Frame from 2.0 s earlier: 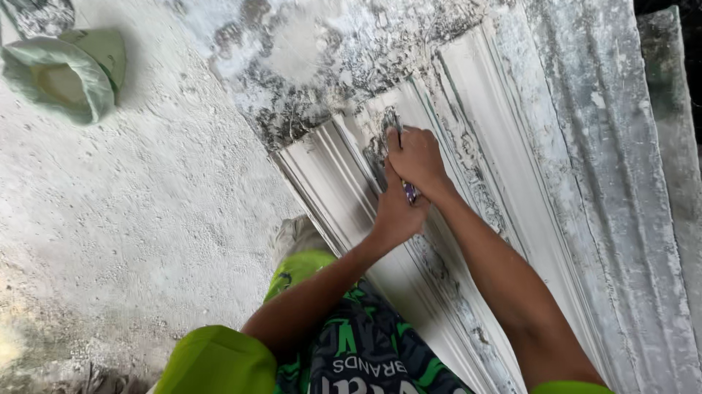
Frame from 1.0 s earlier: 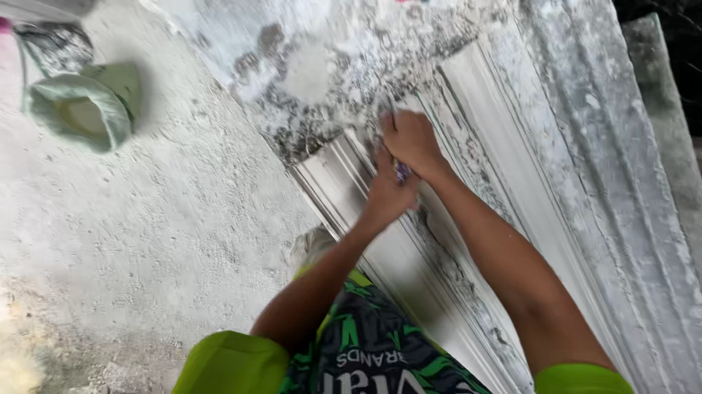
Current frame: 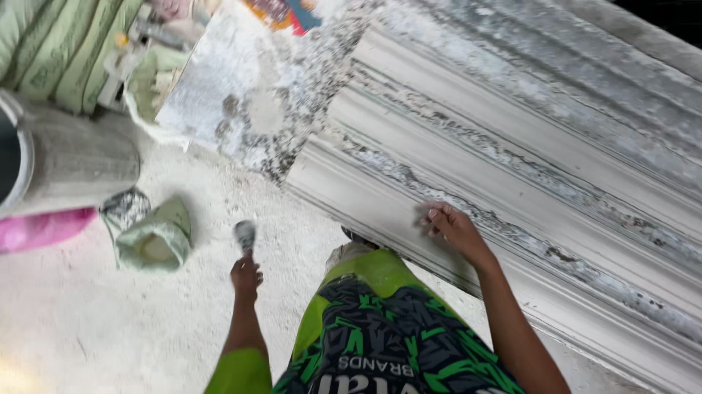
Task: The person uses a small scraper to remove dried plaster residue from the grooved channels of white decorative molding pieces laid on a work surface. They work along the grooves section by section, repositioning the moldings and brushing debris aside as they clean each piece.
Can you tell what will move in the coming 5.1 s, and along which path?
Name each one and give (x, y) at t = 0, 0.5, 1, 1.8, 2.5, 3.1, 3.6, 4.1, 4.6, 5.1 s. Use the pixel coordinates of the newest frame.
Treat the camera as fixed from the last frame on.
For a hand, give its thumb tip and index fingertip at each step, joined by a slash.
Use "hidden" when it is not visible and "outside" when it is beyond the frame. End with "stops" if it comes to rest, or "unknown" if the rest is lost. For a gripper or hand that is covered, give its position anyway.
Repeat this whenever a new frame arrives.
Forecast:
small metal scraper with purple handle: (246, 247) (336, 148) (348, 139) (359, 143) (436, 182) (462, 194) (478, 203) (462, 196) (450, 191) (480, 206)
left hand: (252, 242)/(254, 246) (316, 162)/(317, 144) (331, 147)/(345, 146) (343, 154)/(356, 149) (415, 185)/(427, 187) (444, 201)/(456, 202) (457, 209)/(465, 203) (439, 200)/(449, 195) (434, 202)/(443, 196) (465, 214)/(475, 212)
right hand: (432, 212)/(422, 209) (476, 260)/(477, 254) (449, 261)/(454, 254) (454, 290)/(472, 290) (468, 301)/(462, 288) (479, 312)/(473, 297) (532, 348)/(522, 341) (568, 351)/(556, 333) (555, 347)/(543, 329) (562, 352)/(544, 334)

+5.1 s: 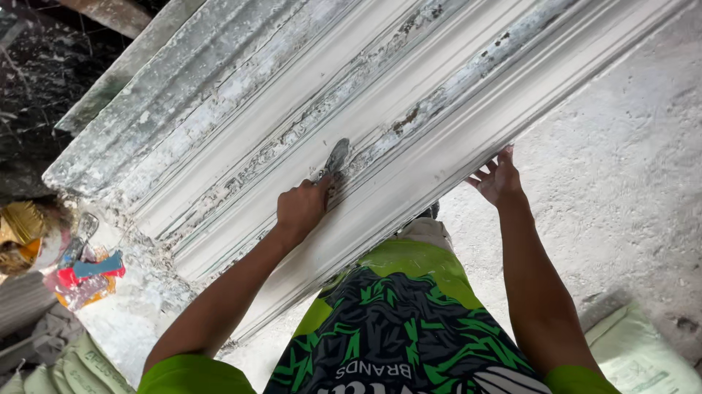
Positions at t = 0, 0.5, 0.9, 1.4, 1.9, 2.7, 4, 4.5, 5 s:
small metal scraper with purple handle: (329, 169) (353, 148) (392, 113) (386, 117) (398, 109) (455, 58) outside outside outside
left hand: (329, 187)/(335, 173) (349, 166)/(354, 155) (383, 137)/(388, 125) (387, 136)/(386, 124) (402, 125)/(401, 113) (450, 79)/(453, 72) (532, 9)/(525, 4) outside outside
right hand: (511, 141)/(495, 140) (508, 142)/(499, 137) (511, 145)/(506, 143) (628, 55)/(608, 59) (611, 61)/(599, 56) (606, 63)/(607, 57) outside outside outside

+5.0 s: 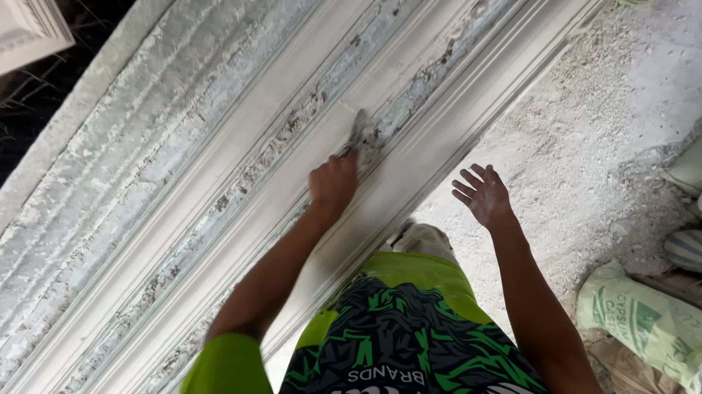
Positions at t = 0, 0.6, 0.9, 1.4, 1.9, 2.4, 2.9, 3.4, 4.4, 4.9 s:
small metal scraper with purple handle: (352, 141) (368, 116) (367, 119) (379, 111) (385, 116) (410, 87) (402, 101) (425, 76) (435, 59) (435, 56)
left hand: (354, 160)/(357, 151) (367, 138)/(366, 126) (364, 143)/(363, 132) (380, 132)/(380, 121) (391, 131)/(391, 119) (402, 120)/(406, 106) (412, 116)/(414, 102) (416, 109)/(418, 95) (433, 84)/(429, 74) (442, 76)/(440, 65)
right hand: (492, 164)/(471, 162) (545, 87)/(525, 90) (570, 51)/(541, 62) (574, 43)/(539, 55) (579, 44)/(543, 56) (581, 38)/(544, 52) (583, 39)/(544, 49) (585, 42)/(547, 56) (609, 18)/(575, 34) (612, 23)/(578, 38)

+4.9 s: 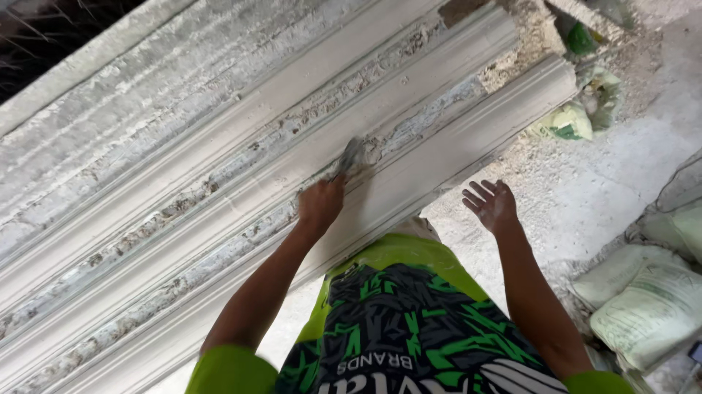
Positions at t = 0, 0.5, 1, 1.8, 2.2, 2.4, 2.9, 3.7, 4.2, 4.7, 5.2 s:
small metal scraper with purple handle: (342, 167) (354, 153) (348, 158) (357, 138) (356, 148) (361, 148) (383, 132) (380, 133) (386, 128) (407, 110) (428, 97)
left hand: (344, 187)/(347, 175) (349, 171)/(356, 162) (346, 177)/(349, 167) (352, 153)/(357, 142) (352, 169)/(356, 158) (358, 169)/(363, 159) (377, 152)/(381, 141) (375, 152)/(381, 143) (384, 143)/(389, 134) (403, 125)/(408, 116) (429, 112)/(431, 105)
right hand: (499, 177)/(479, 176) (507, 188)/(486, 185) (501, 188)/(486, 189) (502, 187)/(492, 186) (500, 200)/(491, 200) (493, 196)/(483, 194) (494, 190)/(484, 189) (510, 182)/(502, 180) (524, 146)/(494, 143) (503, 146)/(474, 142) (503, 151)/(478, 140)

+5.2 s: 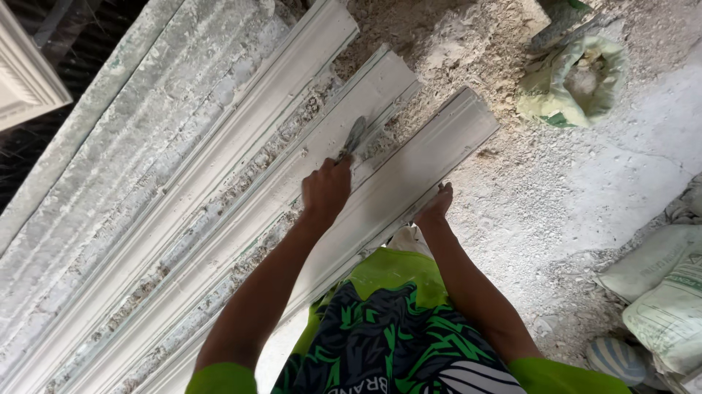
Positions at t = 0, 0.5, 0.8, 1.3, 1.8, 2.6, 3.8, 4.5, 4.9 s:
small metal scraper with purple handle: (348, 149) (391, 107) (397, 121) (353, 163) (332, 223) outside outside outside outside
left hand: (350, 165)/(355, 153) (390, 118)/(395, 107) (395, 137)/(410, 112) (337, 197)/(351, 174) (340, 245)/(325, 226) outside outside outside outside
right hand: (453, 178)/(430, 165) (461, 184)/(439, 168) (465, 185)/(444, 167) (463, 181)/(445, 164) (468, 173)/(447, 155) (307, 310)/(324, 308) outside outside outside

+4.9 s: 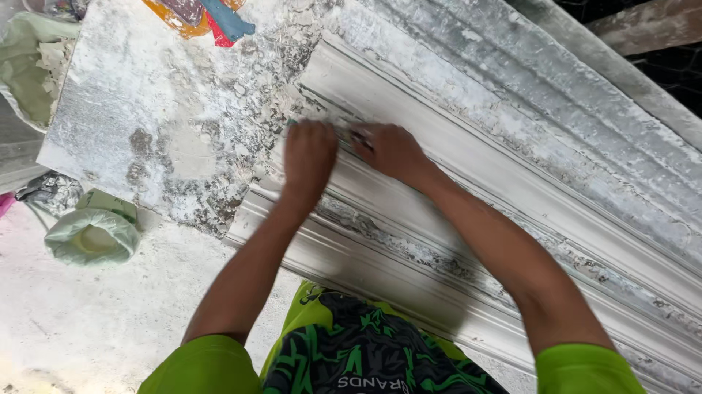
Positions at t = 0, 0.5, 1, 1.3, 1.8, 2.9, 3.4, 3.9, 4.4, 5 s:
small metal scraper with purple handle: (341, 132) (340, 136) (349, 170) (375, 169) (414, 154) (495, 209) (480, 187) (472, 181) (493, 192) (523, 227)
left hand: (324, 138)/(322, 136) (319, 133)/(325, 135) (356, 170)/(362, 172) (379, 181)/(377, 169) (423, 162)/(390, 145) (497, 216)/(489, 213) (473, 196)/(477, 187) (469, 195)/(478, 194) (493, 212)/(496, 207) (533, 246)/(529, 236)
right hand: (353, 148)/(350, 129) (347, 150)/(346, 131) (350, 218)/(359, 176) (440, 256)/(443, 236) (488, 307)/(506, 304) (506, 305)/(521, 303) (531, 322)/(543, 314) (569, 336)/(584, 328) (565, 318)/(587, 322) (573, 330)/(583, 326)

